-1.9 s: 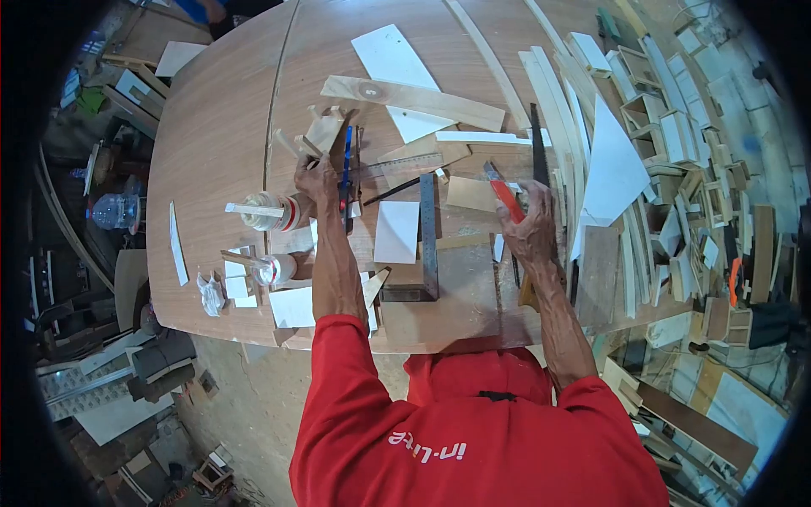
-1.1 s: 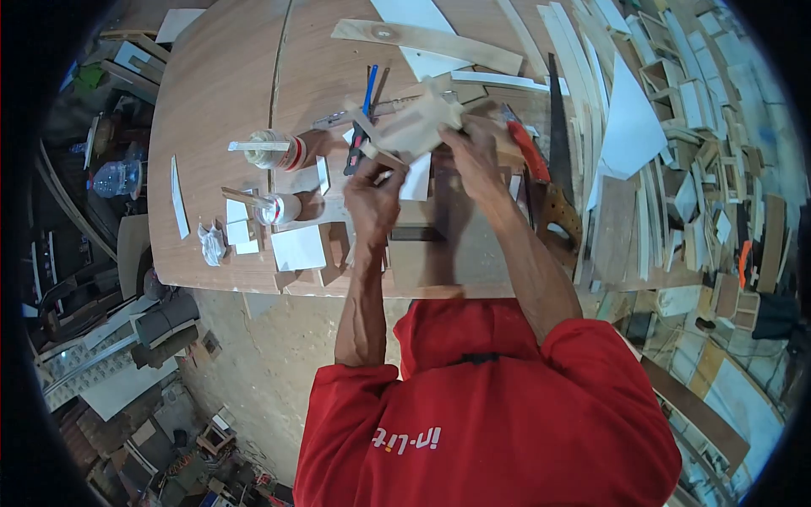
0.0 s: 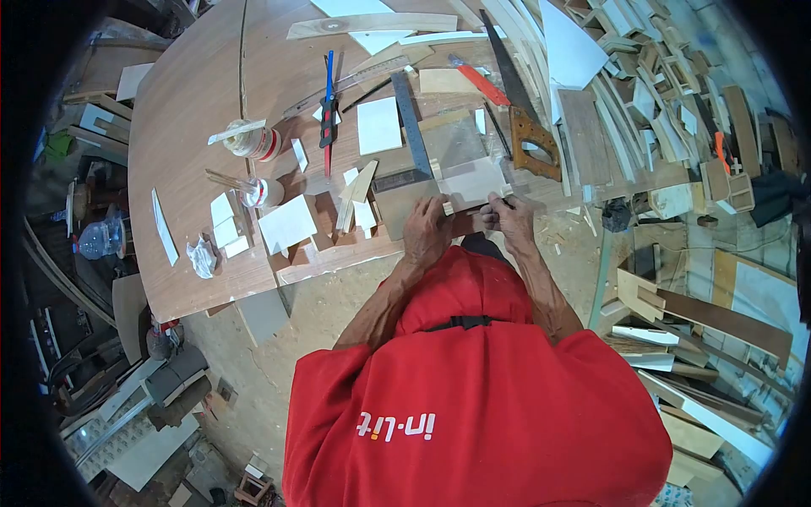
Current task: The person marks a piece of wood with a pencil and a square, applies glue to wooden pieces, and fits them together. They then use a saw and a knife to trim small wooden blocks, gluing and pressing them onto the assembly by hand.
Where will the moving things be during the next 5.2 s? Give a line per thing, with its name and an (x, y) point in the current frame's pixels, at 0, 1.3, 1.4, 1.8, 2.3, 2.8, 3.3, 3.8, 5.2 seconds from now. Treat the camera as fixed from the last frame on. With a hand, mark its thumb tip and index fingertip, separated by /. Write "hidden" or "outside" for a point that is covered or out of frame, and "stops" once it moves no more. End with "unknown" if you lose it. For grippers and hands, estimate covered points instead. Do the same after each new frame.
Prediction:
left hand: (448, 217)/(444, 195) (445, 209)/(432, 182) (445, 211)/(433, 185) (449, 209)/(429, 185) (447, 208)/(432, 186) (445, 207)/(432, 193) (443, 212)/(416, 189) (490, 199)/(482, 168) (490, 194)/(476, 175)
right hand: (491, 192)/(487, 202) (464, 205)/(462, 199) (463, 205)/(461, 198) (466, 210)/(460, 199) (468, 213)/(462, 199) (470, 217)/(463, 202) (504, 207)/(509, 194) (510, 198)/(507, 180) (504, 207)/(499, 192)

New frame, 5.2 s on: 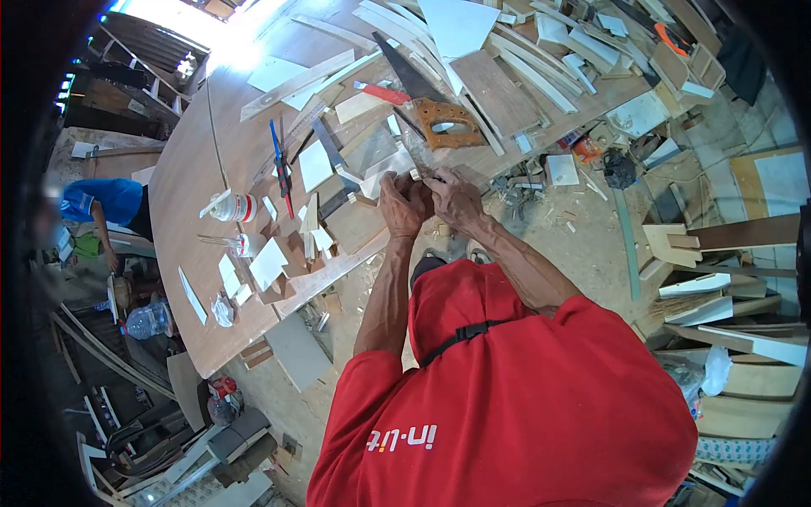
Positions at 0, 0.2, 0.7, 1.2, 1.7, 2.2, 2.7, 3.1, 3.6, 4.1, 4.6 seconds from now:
tapered plywood offcut: (310, 213) (310, 213) (310, 213) (310, 213) (310, 213) (310, 213) (310, 213) (308, 208) (322, 199) stops
left hand: (416, 184)/(395, 172) (416, 184)/(395, 174) (419, 191)/(392, 170) (360, 234)/(333, 224) (202, 402)/(168, 378) outside/(101, 465) (120, 422)/(86, 373) (305, 225)/(297, 218) (305, 222)/(288, 210) (305, 224)/(294, 224) (277, 217)/(278, 215)
right hand: (433, 190)/(424, 179) (434, 193)/(426, 181) (435, 191)/(426, 177) (431, 188)/(430, 147) (434, 178)/(427, 141) (431, 173)/(422, 140) (427, 148)/(425, 122) (420, 134)/(429, 138) (428, 125)/(436, 137) (427, 128)/(428, 141) (413, 118)/(413, 120)

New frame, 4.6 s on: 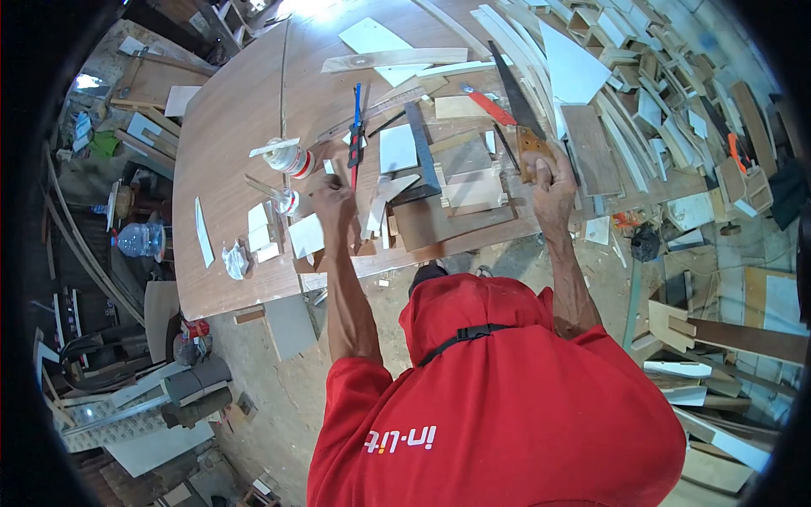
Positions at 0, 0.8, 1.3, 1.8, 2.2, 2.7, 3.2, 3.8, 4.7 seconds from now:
thin wooden strip: (327, 181) (486, 167) (469, 193) (475, 195) (473, 192) (477, 198) stops
left hand: (344, 187)/(343, 185) (443, 189)/(431, 180) (442, 211)/(431, 185) (456, 206)/(452, 188) (453, 211)/(447, 186) (451, 208)/(449, 192) stops
right hand: (539, 154)/(535, 154) (512, 191)/(509, 173) (501, 201)/(496, 189) (501, 202)/(497, 191) (500, 201)/(496, 189) (505, 205)/(506, 180) (511, 206)/(509, 189) stops

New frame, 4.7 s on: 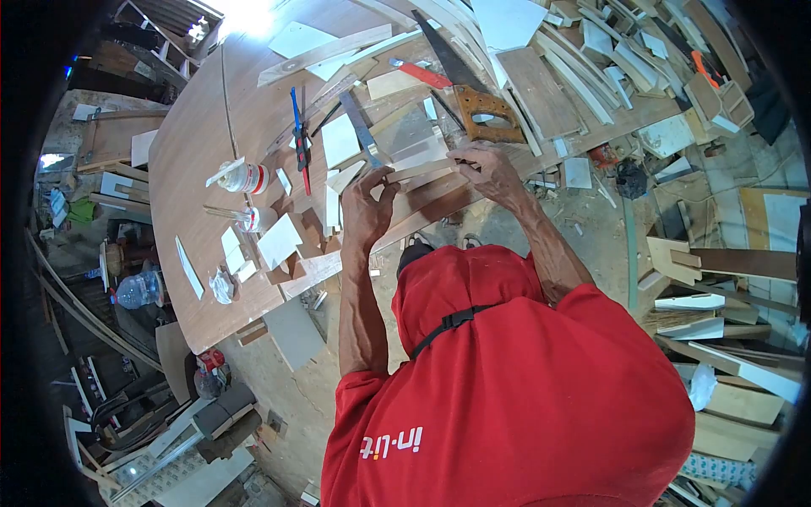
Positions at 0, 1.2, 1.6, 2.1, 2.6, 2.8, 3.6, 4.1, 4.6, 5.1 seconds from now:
right hand: (460, 165)/(453, 156) (463, 172)/(457, 150) (452, 173)/(445, 151) (442, 174)/(436, 158) (440, 172)/(435, 159) (439, 173)/(433, 160) (440, 172)/(433, 161) (438, 174)/(433, 159) (439, 174)/(432, 161) (444, 167)/(440, 153)

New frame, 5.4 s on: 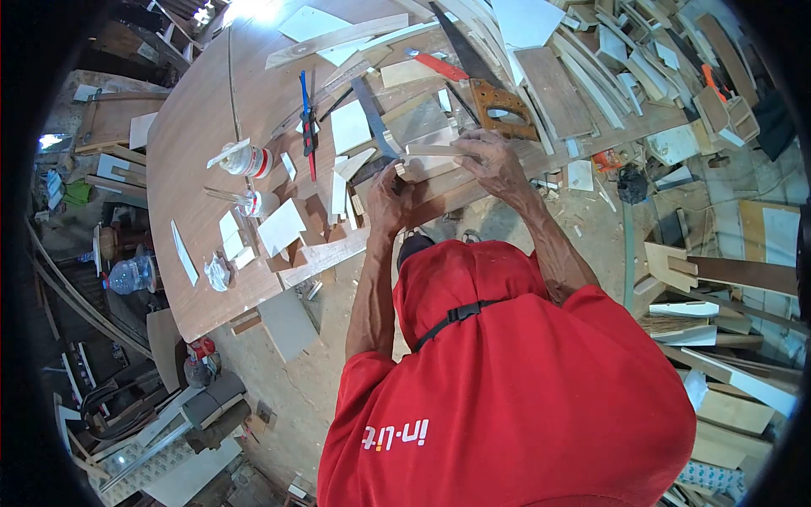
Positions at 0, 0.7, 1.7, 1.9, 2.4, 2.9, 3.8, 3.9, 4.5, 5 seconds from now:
thin wooden strip: (338, 191) (338, 191) (338, 191) (338, 191) (338, 191) hidden hidden hidden (311, 162) (354, 94)
left hand: (412, 186)/(403, 162) (409, 192)/(391, 161) (411, 174)/(403, 156) (410, 170)/(405, 156) (406, 171)/(403, 157) (340, 177)/(327, 163) (326, 181)/(322, 183) (327, 180)/(325, 180) (321, 174)/(316, 170) (338, 97)/(324, 76)
right hand: (460, 159)/(458, 145) (458, 160)/(455, 146) (466, 166)/(464, 140) (471, 166)/(470, 145) (473, 161)/(469, 144) (478, 163)/(481, 146) (509, 162)/(505, 163) (508, 162)/(505, 163) (510, 159)/(509, 160) (477, 95)/(475, 90)

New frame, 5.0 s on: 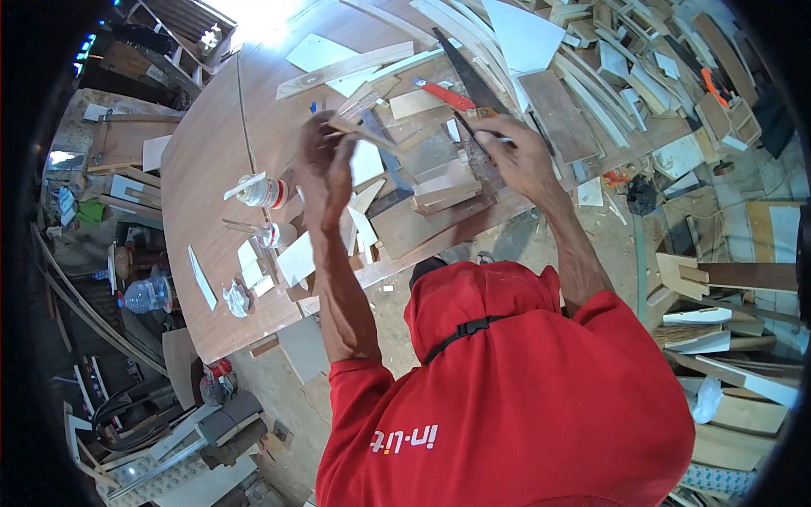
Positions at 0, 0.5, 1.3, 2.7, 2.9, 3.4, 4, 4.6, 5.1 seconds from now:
thin wooden strip: (366, 136) (422, 147) (426, 160) (434, 160) stops
left hand: (350, 139)/(335, 118) (397, 167)/(390, 144) (409, 178)/(404, 159) (405, 175)/(402, 162) (407, 176)/(404, 163) (407, 181)/(399, 158) (406, 178)/(401, 162) (406, 180)/(400, 160) (400, 186)/(392, 158)
right hand: (484, 132)/(482, 126) (454, 149)/(448, 139) (450, 158)/(443, 150) (468, 162)/(462, 148) (468, 162)/(462, 148) (469, 160)/(462, 147) (469, 159)/(464, 146) (472, 162)/(464, 146) (477, 159)/(470, 146)

